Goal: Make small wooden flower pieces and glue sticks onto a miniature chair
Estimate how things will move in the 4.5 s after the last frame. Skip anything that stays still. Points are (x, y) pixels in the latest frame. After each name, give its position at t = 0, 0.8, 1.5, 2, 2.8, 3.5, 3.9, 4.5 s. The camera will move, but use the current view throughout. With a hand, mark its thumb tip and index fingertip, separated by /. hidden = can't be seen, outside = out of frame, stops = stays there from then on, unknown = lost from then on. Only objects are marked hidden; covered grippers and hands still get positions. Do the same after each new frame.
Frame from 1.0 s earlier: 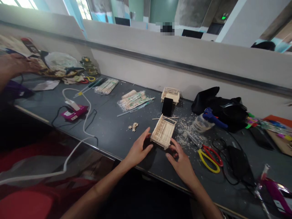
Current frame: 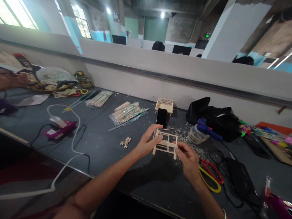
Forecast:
miniature wooden stick chair: (166, 144) (156, 155) (156, 155) (158, 162) (158, 189) stops
thin wooden stick: (165, 130) (165, 130) (158, 132) (177, 148) (176, 180) (178, 185) stops
left hand: (161, 135)/(163, 129) (157, 134)/(155, 141) (157, 134)/(154, 144) (160, 142)/(153, 151) (165, 174)/(152, 180) (164, 183)/(151, 182) (164, 185)/(152, 183) (162, 189)/(154, 185)
right hand: (175, 148)/(172, 145) (181, 145)/(173, 146) (170, 133)/(168, 136) (201, 152)/(199, 156) (210, 195)/(200, 190) (214, 204)/(203, 195) (212, 198)/(202, 195) (209, 200)/(198, 192)

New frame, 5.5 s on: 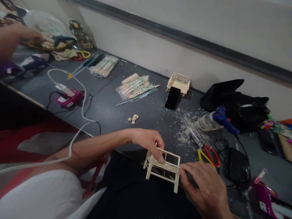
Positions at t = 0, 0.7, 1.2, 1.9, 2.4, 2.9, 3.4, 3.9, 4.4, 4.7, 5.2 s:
miniature wooden stick chair: (163, 168) (167, 154) (166, 125) (170, 128) stops
thin wooden stick: (176, 167) (178, 158) (175, 152) (178, 159) (183, 162) (194, 149) (190, 135) (196, 141) (199, 151) (200, 154) (198, 150)
scissors with yellow and red handles: (204, 150) (204, 150) (204, 150) (204, 150) (204, 150) (201, 152) (208, 162) (191, 171) (188, 172) (187, 173) (185, 172)
left hand: (166, 167)/(157, 160) (169, 151)/(159, 149) (161, 144)/(170, 142) (177, 159)/(169, 159) (173, 158)/(167, 161) (183, 153)/(173, 160) (181, 142)/(174, 151) (187, 146)/(179, 154) (186, 153)/(179, 160) (187, 156)/(179, 164) (182, 153)/(180, 156)
right hand: (183, 167)/(179, 169) (189, 161)/(185, 164) (186, 158)/(183, 159) (184, 161)/(181, 164) (197, 163)/(193, 158) (202, 157)/(199, 148) (205, 168)/(205, 150) (183, 178)/(186, 154) (182, 166)/(178, 154) (182, 164)/(176, 154) (179, 166)/(174, 154)

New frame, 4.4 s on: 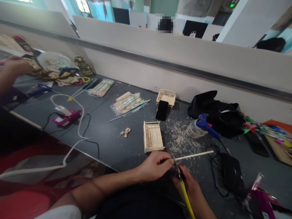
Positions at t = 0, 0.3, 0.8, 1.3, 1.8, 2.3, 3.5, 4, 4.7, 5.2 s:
thin wooden stick: (187, 157) (188, 161) (187, 157) (188, 164) (190, 163) (190, 161) (178, 136) (176, 150) (171, 155) (154, 158)
scissors with yellow and red handles: (182, 183) (182, 186) (180, 184) (180, 187) (182, 185) (181, 183) (183, 174) (182, 177) stops
left hand: (175, 161)/(170, 169) (176, 164)/(170, 174) (172, 161)/(171, 166) (175, 166)/(172, 172) (175, 166)/(175, 170) (174, 164)/(173, 166) (166, 141)/(164, 150) (166, 152)/(166, 156) (166, 158)/(165, 163) (153, 158)/(155, 161)
right hand: (175, 176)/(171, 165) (176, 176)/(170, 165) (174, 179)/(169, 165) (175, 181)/(168, 165) (177, 183)/(170, 165) (177, 182)/(172, 162) (181, 173)/(181, 159) (182, 160)/(179, 150) (175, 158)/(173, 156) (190, 152)/(187, 151)

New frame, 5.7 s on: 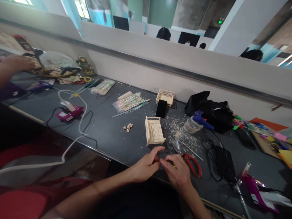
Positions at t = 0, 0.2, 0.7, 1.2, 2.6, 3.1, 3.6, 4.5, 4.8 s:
thin wooden stick: (160, 160) (162, 155) (161, 138) (159, 128) (160, 121) (161, 121) (162, 126) (162, 124) (161, 123)
left hand: (159, 163)/(165, 150) (156, 152)/(158, 140) (155, 133)/(154, 136) (157, 125)/(157, 126) (158, 126)/(158, 124) stops
right hand: (166, 162)/(159, 160) (170, 155)/(164, 153) (169, 139)/(163, 137) (165, 127)/(162, 127) (164, 124)/(160, 124) (168, 125)/(163, 123) (172, 128)/(168, 127) (167, 125)/(163, 124) (164, 125)/(160, 126)

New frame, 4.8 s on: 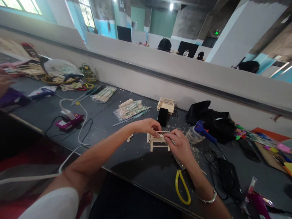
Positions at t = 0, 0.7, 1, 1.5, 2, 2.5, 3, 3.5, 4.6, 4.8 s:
thin wooden stick: (162, 134) (162, 135) (162, 135) (162, 135) (168, 133) (182, 140) (177, 148) (175, 152) (173, 152) (172, 152)
scissors with yellow and red handles: (183, 175) (183, 175) (183, 175) (183, 175) (183, 175) (183, 175) (183, 175) (183, 175) (190, 172) (188, 172)
left hand: (161, 140)/(159, 135) (160, 142)/(159, 136) (160, 142)/(160, 136) (159, 142)/(160, 136) (162, 131)/(160, 131) (162, 132)/(158, 132) (168, 138)/(171, 136) (177, 153)/(179, 157) stops
right hand: (165, 136)/(161, 136) (165, 136)/(162, 137) (165, 136)/(162, 137) (165, 136)/(161, 137) (174, 132)/(170, 134) (187, 145)/(185, 145) (183, 152)/(184, 149) (182, 171)/(186, 163) (186, 172)/(186, 162) (185, 171)/(184, 161)

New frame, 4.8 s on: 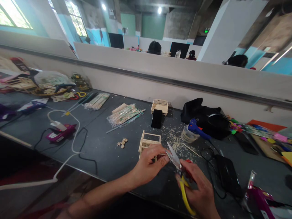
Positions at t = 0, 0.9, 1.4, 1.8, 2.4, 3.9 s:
thin wooden stick: (164, 155) (157, 145) (156, 144) (160, 175) (158, 155) (158, 156)
blue hot glue gun: (198, 129) (197, 128) (220, 131) (207, 163) (198, 174) (195, 173)
left hand: (170, 155)/(171, 159) (153, 142)/(149, 144) (153, 142)/(156, 140) (156, 171)/(160, 173) (155, 154)/(155, 157) (154, 155)/(156, 159)
right hand: (180, 173)/(178, 163) (197, 135)/(201, 125) (209, 135)/(206, 132) (200, 166)/(195, 166) (199, 181)/(187, 183) (196, 178)/(187, 184)

